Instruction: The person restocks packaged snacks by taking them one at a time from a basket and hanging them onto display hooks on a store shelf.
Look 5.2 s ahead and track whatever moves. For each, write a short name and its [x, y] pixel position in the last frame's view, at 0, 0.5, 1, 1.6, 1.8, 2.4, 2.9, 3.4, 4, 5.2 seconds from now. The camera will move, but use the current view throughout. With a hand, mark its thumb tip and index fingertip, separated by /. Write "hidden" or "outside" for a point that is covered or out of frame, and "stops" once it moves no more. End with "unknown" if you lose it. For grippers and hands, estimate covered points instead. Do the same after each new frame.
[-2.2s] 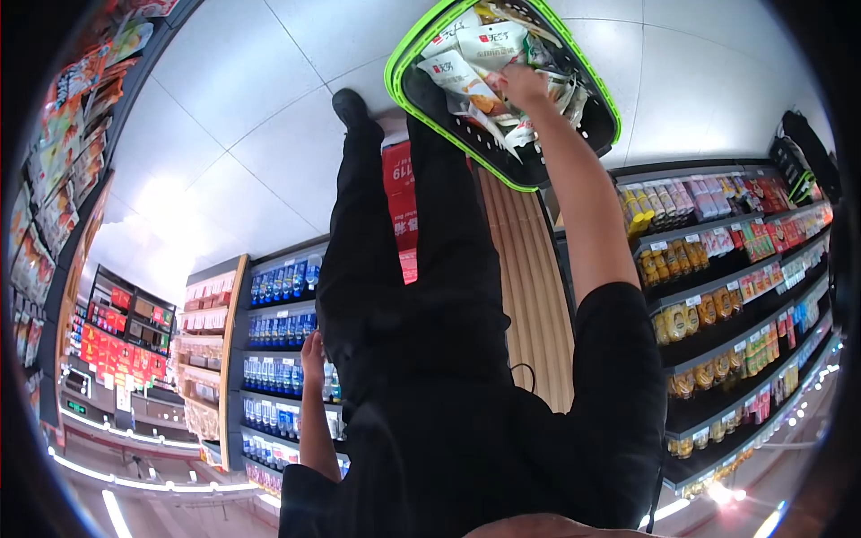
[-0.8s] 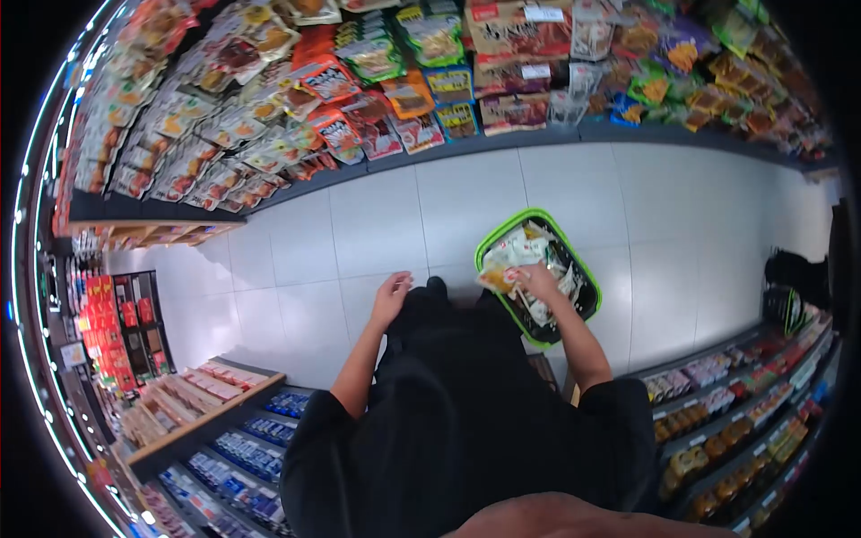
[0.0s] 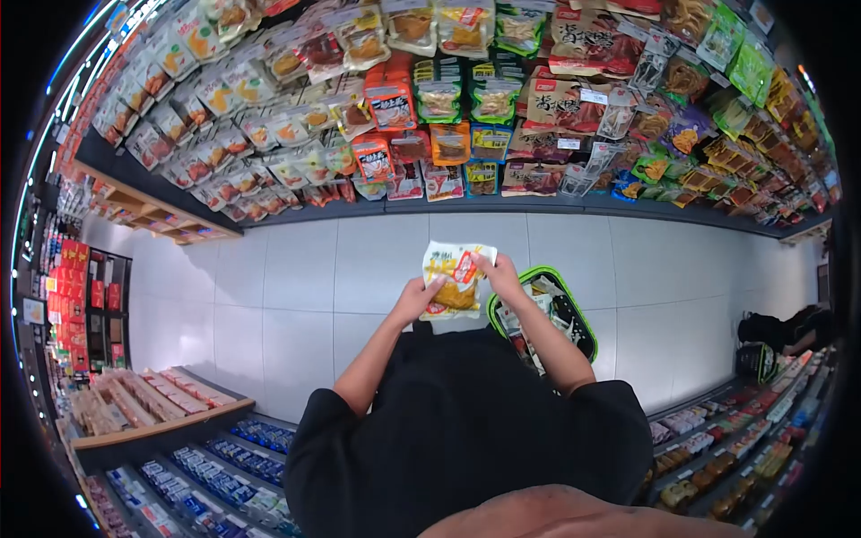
yellow and white snack pouch with red label: [455, 280] [382, 267] [367, 249] [413, 181] [453, 157] [463, 121] [458, 73] [462, 43] [469, 32] [467, 29]
left hand: [442, 279]/[448, 285] [362, 263]/[375, 270] [345, 247]/[359, 254] [387, 167]/[398, 173] [432, 138]/[438, 142] [447, 91]/[445, 87] [441, 49]/[437, 42] [447, 19]/[449, 17] [456, 8]/[455, 8] [445, 27]/[443, 23]
right hand: [475, 256]/[470, 258] [389, 232]/[385, 240] [367, 219]/[367, 224] [428, 150]/[424, 158] [470, 131]/[468, 138] [473, 128]/[469, 127] [464, 75]/[465, 74] [465, 46]/[470, 44] [477, 20]/[480, 21] [478, 23]/[487, 16]

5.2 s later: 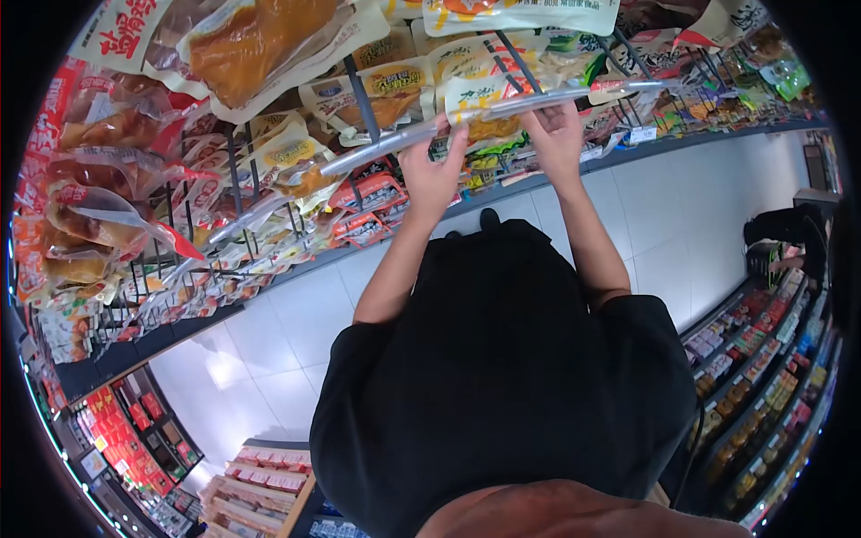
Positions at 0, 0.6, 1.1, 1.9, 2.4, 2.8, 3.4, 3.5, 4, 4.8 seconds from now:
left hand: [462, 133]/[451, 118] [462, 163]/[444, 133] [471, 226]/[468, 210] [456, 345]/[450, 344] [517, 329]/[510, 319] [413, 352]/[414, 347] [395, 350]/[396, 349] [385, 358]/[385, 357] [397, 399]/[401, 397] [327, 515]/[336, 510]
right hand: [524, 110]/[537, 85] [529, 161]/[539, 139] [554, 246]/[552, 234] [561, 375]/[555, 375] [573, 329]/[568, 331] [558, 344]/[555, 346] [540, 324]/[540, 322] [535, 319]/[534, 316] [483, 325]/[483, 323] [471, 321]/[474, 310]

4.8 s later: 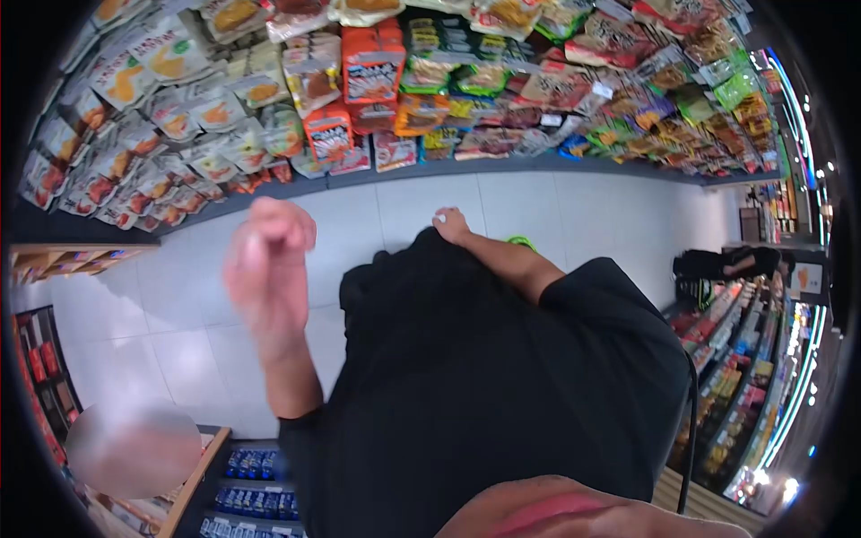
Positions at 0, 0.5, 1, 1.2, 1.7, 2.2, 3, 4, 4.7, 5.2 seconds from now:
white snack pouch with round golden food picture: hidden hidden hidden hidden hidden hidden hidden hidden [269, 161] [272, 234]
left hand: [250, 253]/[285, 228] outside/[517, 527] outside outside/[450, 537] [216, 278]/[233, 284] [272, 250]/[274, 249] [187, 206]/[186, 203] [237, 100]/[237, 90] [238, 175]/[232, 167] [259, 255]/[263, 246]
right hand: [434, 220]/[437, 214] [442, 222]/[444, 220] [433, 220]/[434, 219] [428, 219]/[429, 218] [415, 211]/[419, 211] [405, 184]/[405, 185] [296, 163]/[293, 166] [269, 82]/[274, 77] [277, 140]/[280, 138] [279, 235]/[281, 226]

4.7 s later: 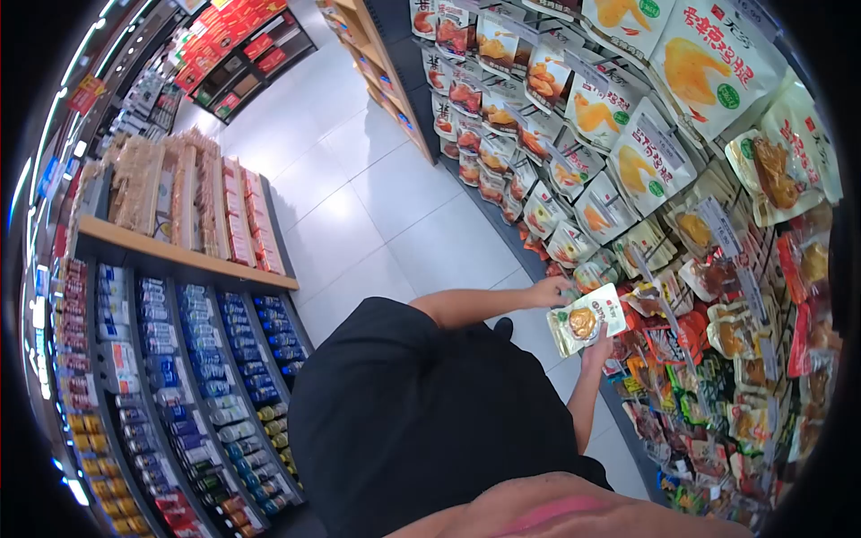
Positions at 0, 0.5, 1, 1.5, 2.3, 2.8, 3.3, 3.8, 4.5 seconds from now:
white snack pouch with round golden food picture: [587, 320] [542, 367] [528, 405] [533, 444] [522, 500] [538, 531] [553, 525] [539, 515] [536, 508]
left hand: [568, 302]/[571, 287] [522, 372]/[527, 365] [496, 420]/[512, 406] [506, 471]/[522, 459] [501, 530]/[520, 527] outside outside [567, 529]/[571, 520] [502, 478]/[499, 466]
right hand: [606, 323]/[607, 317] [545, 387]/[549, 377] [503, 431]/[514, 426] [505, 485]/[514, 482] outside/[500, 537] outside outside outside/[535, 536] [532, 530]/[528, 527]

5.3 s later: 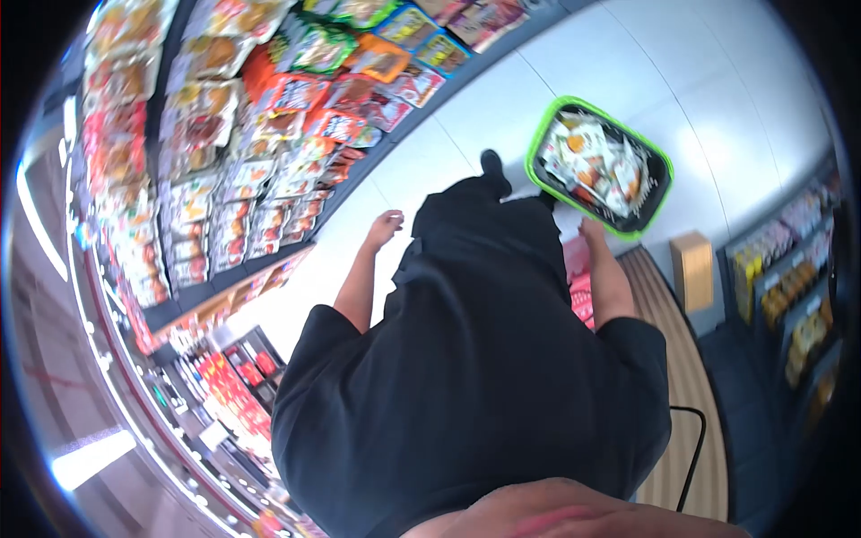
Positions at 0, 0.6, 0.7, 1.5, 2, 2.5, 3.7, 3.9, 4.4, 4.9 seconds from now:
left hand: [401, 218]/[402, 215] [383, 229]/[388, 219] [380, 239]/[383, 226] [388, 267]/[387, 258] [379, 271]/[378, 265] [310, 224]/[313, 219] [307, 246]/[311, 243] [317, 256]/[321, 255] [305, 250]/[310, 247] [312, 260]/[317, 257]
right hand: [582, 219]/[584, 227] [563, 195]/[561, 200] [542, 193]/[542, 196] [442, 167]/[447, 169] [408, 162]/[413, 164] [394, 138]/[399, 141] [325, 164]/[330, 164] [325, 183]/[330, 183] [321, 194]/[330, 192] [319, 195]/[334, 190]

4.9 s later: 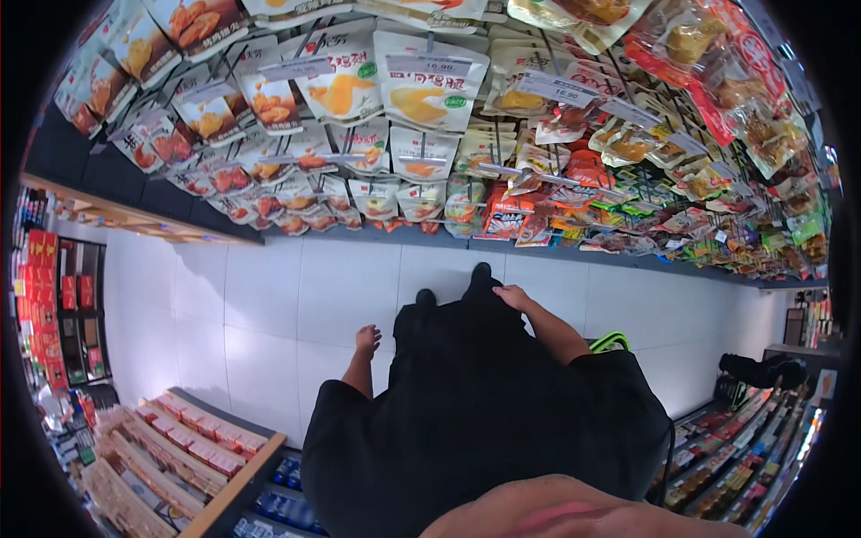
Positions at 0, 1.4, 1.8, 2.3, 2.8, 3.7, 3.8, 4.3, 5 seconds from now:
left hand: [373, 325]/[375, 324] [369, 330]/[371, 328] [364, 341]/[367, 340] [366, 340]/[369, 337] [371, 334]/[375, 332] [374, 332]/[377, 332] [371, 333]/[376, 331] [373, 334]/[377, 333] [373, 343]/[377, 341]
right hand: [493, 288]/[499, 293] [481, 287]/[480, 288] [484, 216]/[479, 211] outside outside outside unknown

